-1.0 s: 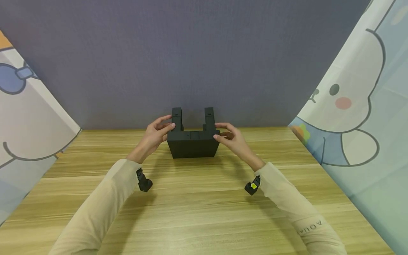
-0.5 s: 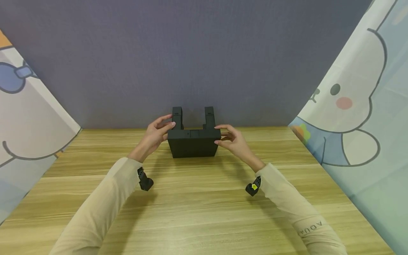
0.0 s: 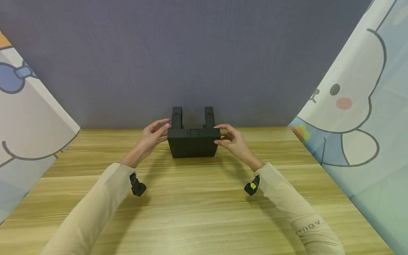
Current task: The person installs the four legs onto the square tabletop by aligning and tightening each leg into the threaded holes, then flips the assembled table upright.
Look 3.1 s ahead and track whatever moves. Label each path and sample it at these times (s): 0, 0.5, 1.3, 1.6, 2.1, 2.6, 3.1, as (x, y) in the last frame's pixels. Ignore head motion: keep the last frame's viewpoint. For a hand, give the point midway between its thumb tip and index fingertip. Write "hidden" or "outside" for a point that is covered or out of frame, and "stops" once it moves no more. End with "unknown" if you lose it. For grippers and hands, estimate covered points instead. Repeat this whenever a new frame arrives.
left hand: (166, 122) (167, 131) stops

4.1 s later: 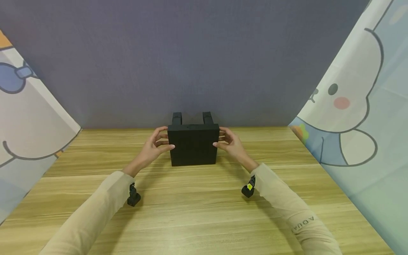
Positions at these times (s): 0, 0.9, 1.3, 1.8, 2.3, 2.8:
left hand: (168, 137) (168, 133) (166, 129) (166, 127) stops
right hand: (215, 136) (218, 130) (218, 127) (216, 125) stops

